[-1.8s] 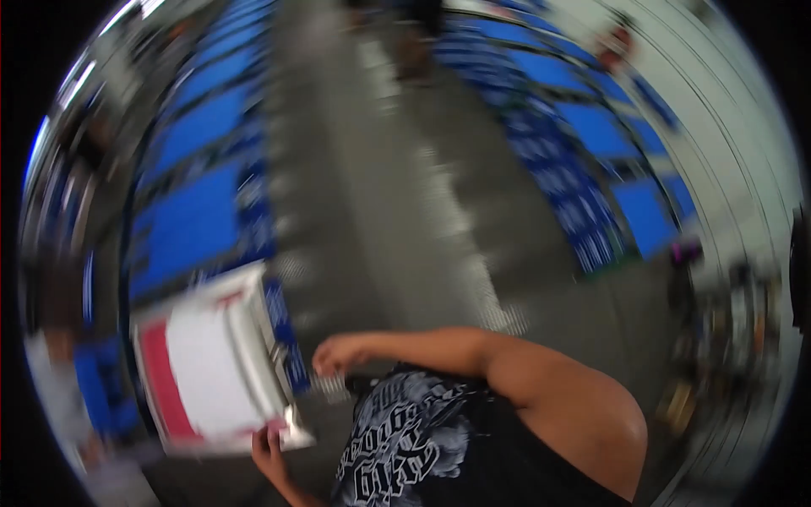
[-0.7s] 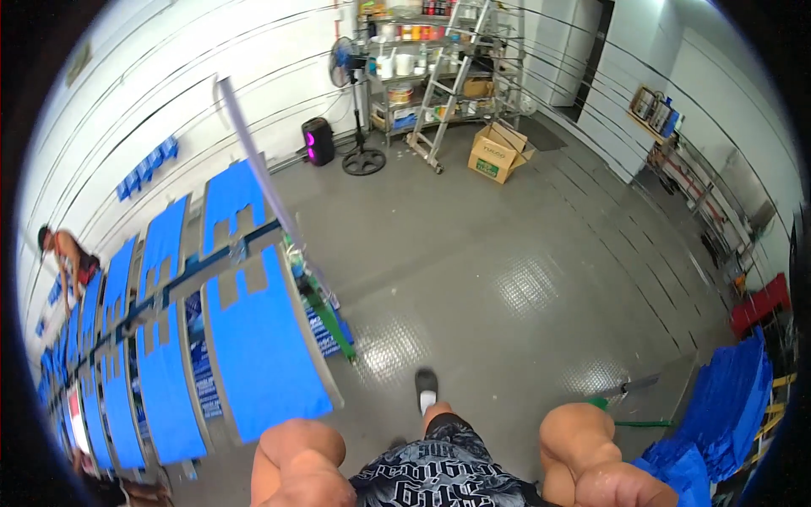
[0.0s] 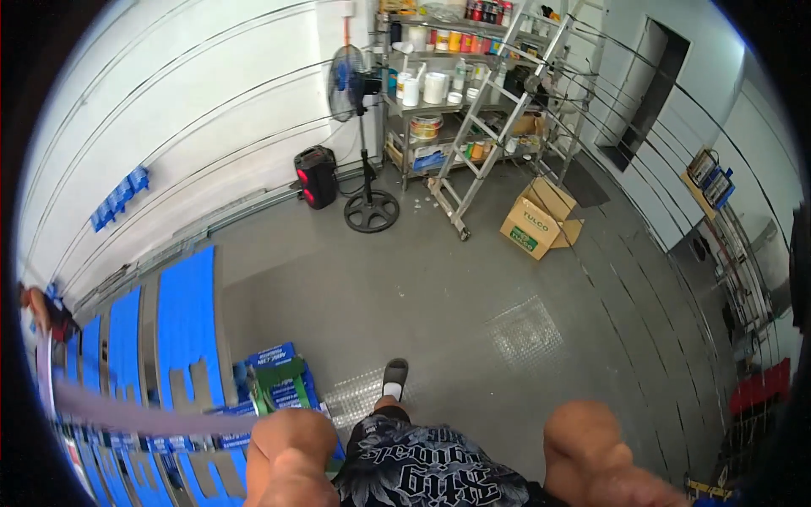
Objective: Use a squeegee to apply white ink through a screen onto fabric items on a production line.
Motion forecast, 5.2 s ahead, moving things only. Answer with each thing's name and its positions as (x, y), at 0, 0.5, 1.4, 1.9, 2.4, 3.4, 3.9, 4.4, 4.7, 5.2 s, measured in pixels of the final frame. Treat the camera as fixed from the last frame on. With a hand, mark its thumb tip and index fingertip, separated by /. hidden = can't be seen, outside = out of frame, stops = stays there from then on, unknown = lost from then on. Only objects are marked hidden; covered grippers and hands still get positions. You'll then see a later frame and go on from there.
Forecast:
white ink jar with yellow label: (411, 93) (411, 93) (416, 88) (502, 127) (537, 258) hidden hidden hidden hidden hidden
white plastic spatula: hidden (439, 48) (424, 84) (507, 71) (533, 259) hidden hidden hidden hidden hidden

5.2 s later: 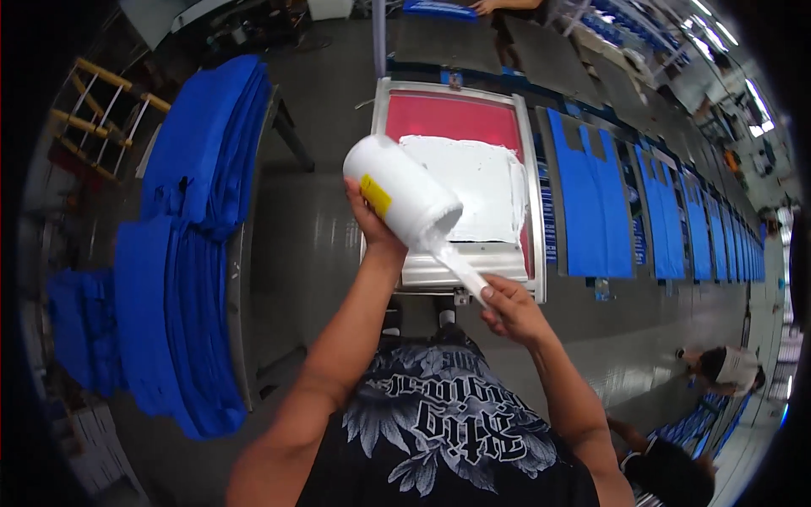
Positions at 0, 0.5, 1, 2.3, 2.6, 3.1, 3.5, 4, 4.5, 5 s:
white ink jar with yellow label: (402, 191) (392, 143) (355, 179) (290, 217) (281, 228) (295, 295) (298, 400) outside outside outside
white plastic spatula: (461, 269) (495, 190) (481, 152) (455, 193) (429, 198) (490, 216) (369, 391) outside outside outside
left hand: (344, 181)/(390, 160) (348, 149)/(372, 123) (314, 189)/(330, 163) (248, 210)/(289, 185) (236, 226)/(275, 196) (252, 319)/(265, 288) (276, 428)/(276, 402) outside outside outside
right hand: (484, 291)/(467, 282) (541, 210)/(524, 209) (533, 172)/(525, 160) (451, 234)/(466, 216) (440, 243)/(445, 217) (537, 261)/(532, 239) (447, 382)/(417, 376) outside outside outside

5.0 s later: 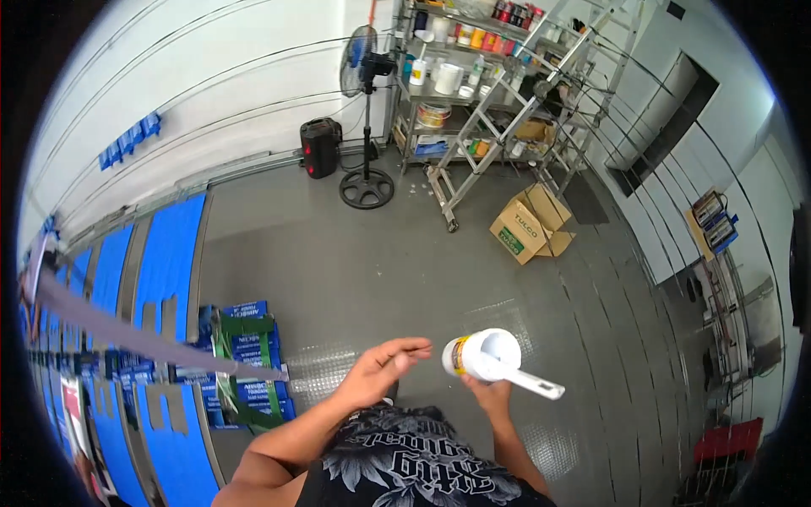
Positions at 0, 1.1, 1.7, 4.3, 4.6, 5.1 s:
white ink jar with yellow label: (482, 355) (428, 102) (419, 94) hidden hidden hidden
white plastic spatula: (520, 378) (439, 99) hidden hidden hidden hidden
left hand: (404, 366)/(425, 350) (399, 57)/(405, 50) (349, 184)/(342, 196) outside outside unknown
right hand: (461, 375)/(476, 352) (423, 99)/(434, 97) (424, 131)/(438, 135) unknown

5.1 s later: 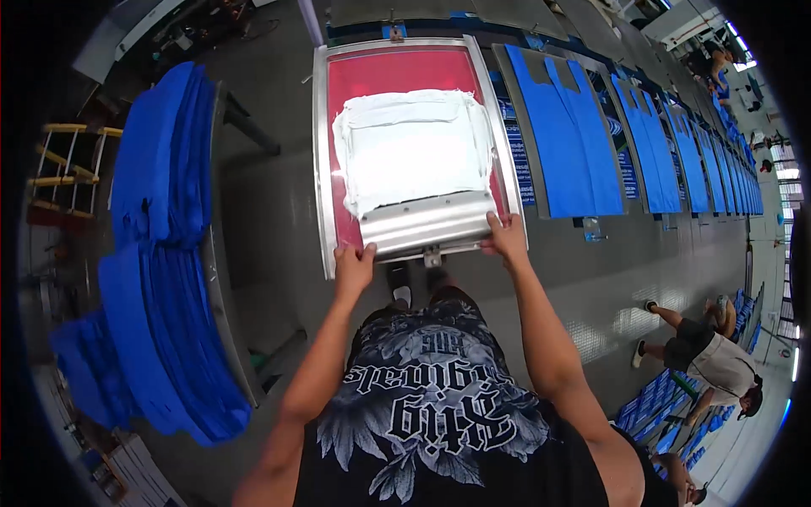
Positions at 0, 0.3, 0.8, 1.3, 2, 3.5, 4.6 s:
metal squeegee: (427, 224) (436, 207) (415, 69) (396, 95) (408, 115) stops
left hand: (372, 246)/(359, 255) (370, 239)/(373, 248) (430, 288)/(423, 293) (441, 272)/(446, 283) (439, 282)/(432, 295) (358, 131)/(357, 119) (363, 134)/(358, 122)
right hand: (489, 211)/(502, 212) (498, 209)/(498, 209) (452, 93)/(445, 82) (434, 92)/(413, 85) (439, 122)/(428, 116) (477, 119)/(462, 111) (478, 127)/(464, 119)

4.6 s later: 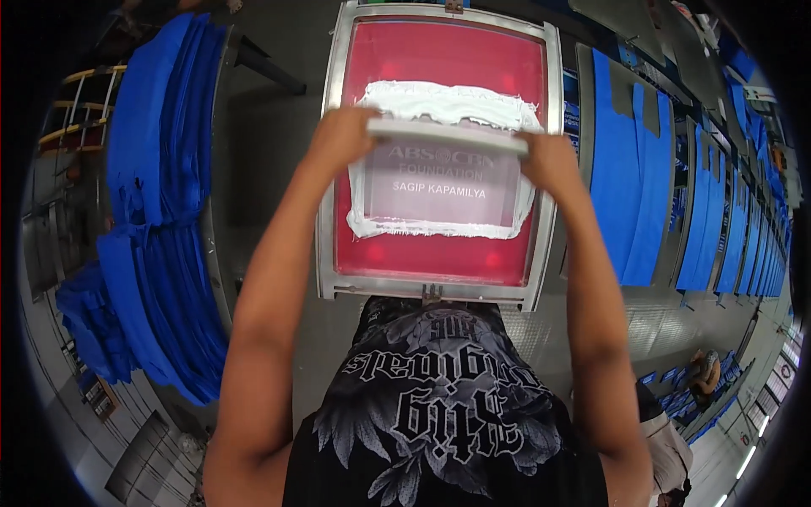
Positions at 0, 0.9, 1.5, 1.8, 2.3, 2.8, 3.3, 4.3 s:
aluminum printing screen with red mesh: (441, 155) (441, 155) (443, 157) (443, 157) (453, 157) (517, 171) (624, 205) (617, 200)
metal squeegee: (446, 137) (451, 85) (445, 105) (439, 254) (441, 200) (522, 210) (626, 233) (619, 215)
left hand: (384, 137)/(379, 119) (413, 288)/(401, 288) (444, 309)/(443, 323) (441, 301)/(438, 318) (359, 247)/(353, 249) (370, 225)/(358, 211) (541, 240)/(528, 222) (543, 219)/(524, 204)
right hand: (530, 158)/(516, 141) (533, 103)/(524, 80) (514, 123)/(488, 102) (479, 267)/(470, 256) (515, 221)/(522, 203) (596, 232)/(594, 215) (669, 253)/(666, 241) (663, 236)/(660, 224)

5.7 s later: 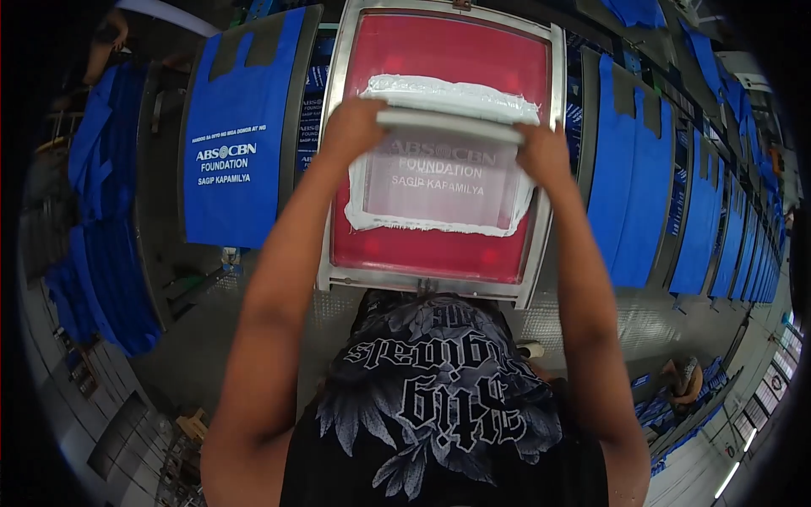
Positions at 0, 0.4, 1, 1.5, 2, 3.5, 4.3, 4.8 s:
aluminum printing screen with red mesh: (438, 152) (438, 152) (438, 152) (438, 152) (438, 152) (438, 152) (602, 194) (592, 202)
metal squeegee: (450, 128) (437, 212) (441, 170) (441, 199) (442, 73) (437, 189) (611, 230) (610, 228)
left hand: (386, 126)/(384, 108) (363, 214)/(373, 198) (372, 167)/(376, 150) (366, 203)/(375, 184) (374, 105)/(340, 73) (328, 224)/(320, 222) (532, 238)/(518, 221) (533, 243)/(518, 227)
right hand: (527, 146)/(516, 130) (513, 230)/(500, 209) (520, 185)/(509, 168) (517, 219)/(505, 203) (538, 97)/(522, 74) (510, 205)/(509, 187) (657, 253)/(657, 241) (657, 245)/(655, 233)

